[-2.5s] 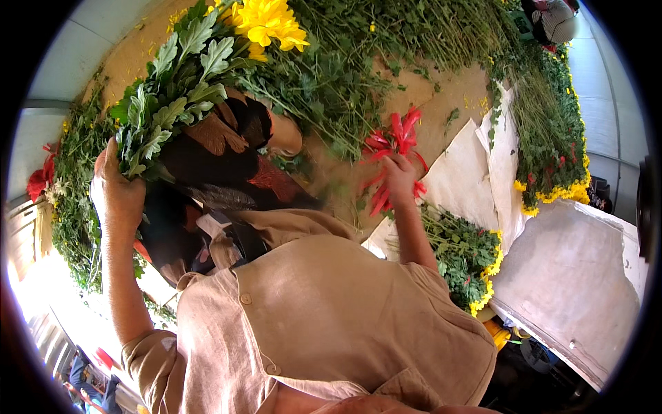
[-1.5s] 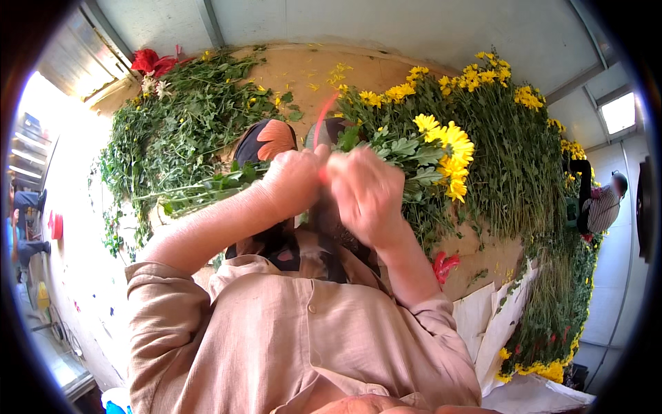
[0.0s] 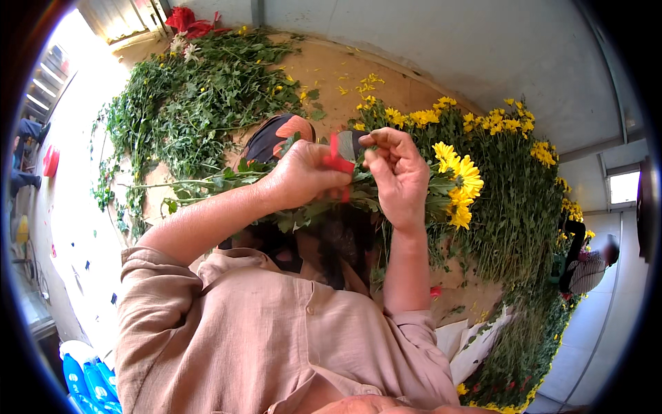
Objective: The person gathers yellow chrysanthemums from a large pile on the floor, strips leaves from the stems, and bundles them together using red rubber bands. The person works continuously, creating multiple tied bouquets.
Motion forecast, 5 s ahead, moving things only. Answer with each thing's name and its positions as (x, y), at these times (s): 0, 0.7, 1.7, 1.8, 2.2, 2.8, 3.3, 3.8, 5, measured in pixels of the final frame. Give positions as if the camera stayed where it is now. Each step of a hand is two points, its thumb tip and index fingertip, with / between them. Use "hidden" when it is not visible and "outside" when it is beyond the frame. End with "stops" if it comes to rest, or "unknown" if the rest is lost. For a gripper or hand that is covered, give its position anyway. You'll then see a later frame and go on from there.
yellow chrysanthemum bouquet: (346, 188) (348, 188) (345, 184) (346, 183) (350, 184) (349, 181) (341, 178) (341, 183) (502, 269)
red tie strip: (338, 164) (341, 193) (345, 187) (344, 185) (361, 176) (350, 166) (334, 195) (332, 187) (515, 261)
left hand: (348, 179)/(348, 179) (342, 182)/(333, 177) (326, 154)/(319, 149) (328, 149)/(320, 145) (352, 173)/(350, 176) (345, 173)/(337, 170) (334, 184)/(339, 175) (329, 170)/(336, 160) (463, 261)/(493, 237)
right hand: (367, 153)/(369, 145) (361, 185)/(360, 177) (363, 214)/(360, 209) (363, 210)/(360, 205) (375, 187)/(370, 188) (363, 174)/(362, 169) (361, 170)/(357, 155) (354, 165)/(350, 158) (454, 273)/(460, 256)

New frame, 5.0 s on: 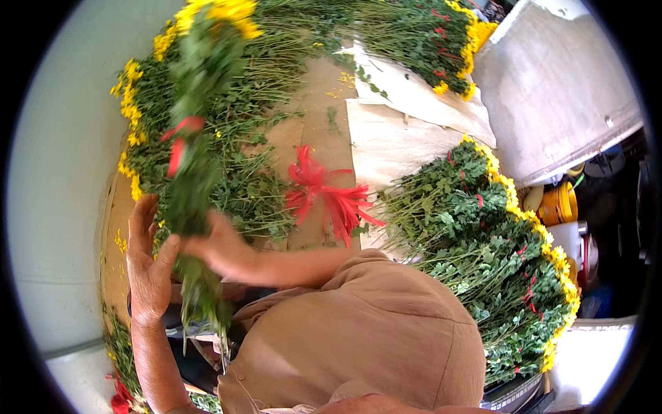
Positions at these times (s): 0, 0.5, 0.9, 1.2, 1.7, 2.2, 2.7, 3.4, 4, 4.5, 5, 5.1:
yellow chrysanthemum bouquet: (194, 150) (473, 171) hidden hidden hidden hidden hidden hidden hidden hidden hidden hidden
red tie strip: (181, 137) (488, 148) hidden hidden hidden hidden hidden hidden hidden hidden hidden hidden
single yellow chrysanthemum stem: hidden hidden hidden hidden hidden hidden (160, 280) (171, 299) stops
left hand: (170, 238)/(148, 199) (102, 285)/(100, 283) (123, 276)/(126, 276) (158, 271)/(162, 269) (177, 263)/(182, 261) (165, 257)/(171, 259) (167, 251)/(172, 248) (170, 256)/(175, 254) (163, 256)/(169, 251) (161, 249)/(165, 244) (159, 256)/(166, 248) (162, 257)/(166, 250)
right hand: (188, 241)/(186, 216) (450, 166)/(464, 173) (385, 183)/(404, 170) (262, 191)/(255, 176) (190, 243)/(183, 232) (188, 241)/(177, 232) (200, 251)/(194, 250) (187, 243)/(181, 242) (194, 228)/(192, 223) (176, 236)/(174, 231) (178, 248)/(175, 245) (176, 237)/(174, 233)

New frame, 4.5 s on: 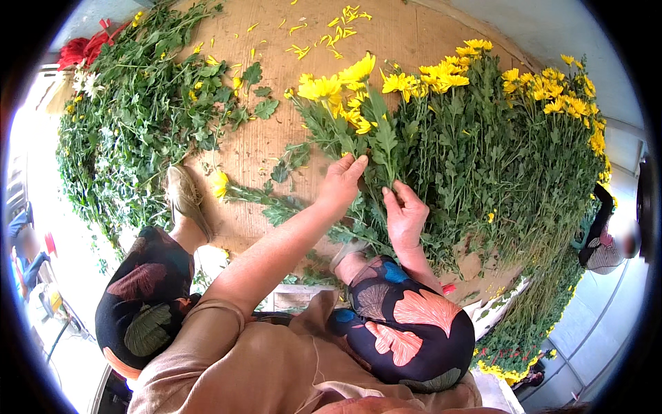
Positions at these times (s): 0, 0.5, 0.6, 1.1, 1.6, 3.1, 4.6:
bunch of yellow chrysanthemums: (350, 155) (349, 161) (342, 164) (351, 163) (361, 161) (344, 169) (354, 169)
left hand: (363, 157)/(370, 159) (350, 151)/(360, 153) (347, 154)/(358, 154) (355, 159)/(366, 164) (369, 164)/(375, 170) (346, 164)/(354, 168) (357, 164)/(364, 165)
right hand: (388, 191)/(393, 184) (370, 198)/(373, 190) (385, 190)/(389, 183) (384, 188)/(392, 188) (386, 158)/(385, 154) (388, 182)/(387, 170) (453, 178)/(460, 171)

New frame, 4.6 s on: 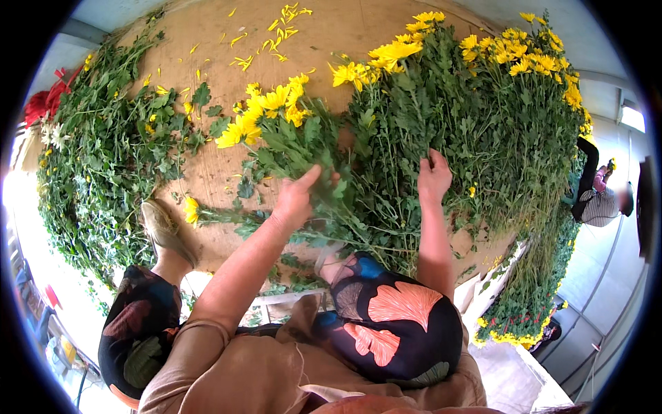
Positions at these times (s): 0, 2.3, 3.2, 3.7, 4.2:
bunch of yellow chrysanthemums: (316, 171) (297, 158) (333, 184) (300, 169) (312, 168)
single yellow chrysanthemum stem: (253, 220) (253, 220) (290, 185) hidden hidden
left hand: (317, 166)/(326, 165) (235, 115)/(256, 103) (348, 183)/(359, 175) (300, 153)/(307, 151) (314, 156)/(322, 152)
right hand: (423, 159)/(429, 150) (500, 244)/(502, 231) (383, 194)/(382, 174) (422, 181)/(421, 176) (420, 176)/(429, 165)

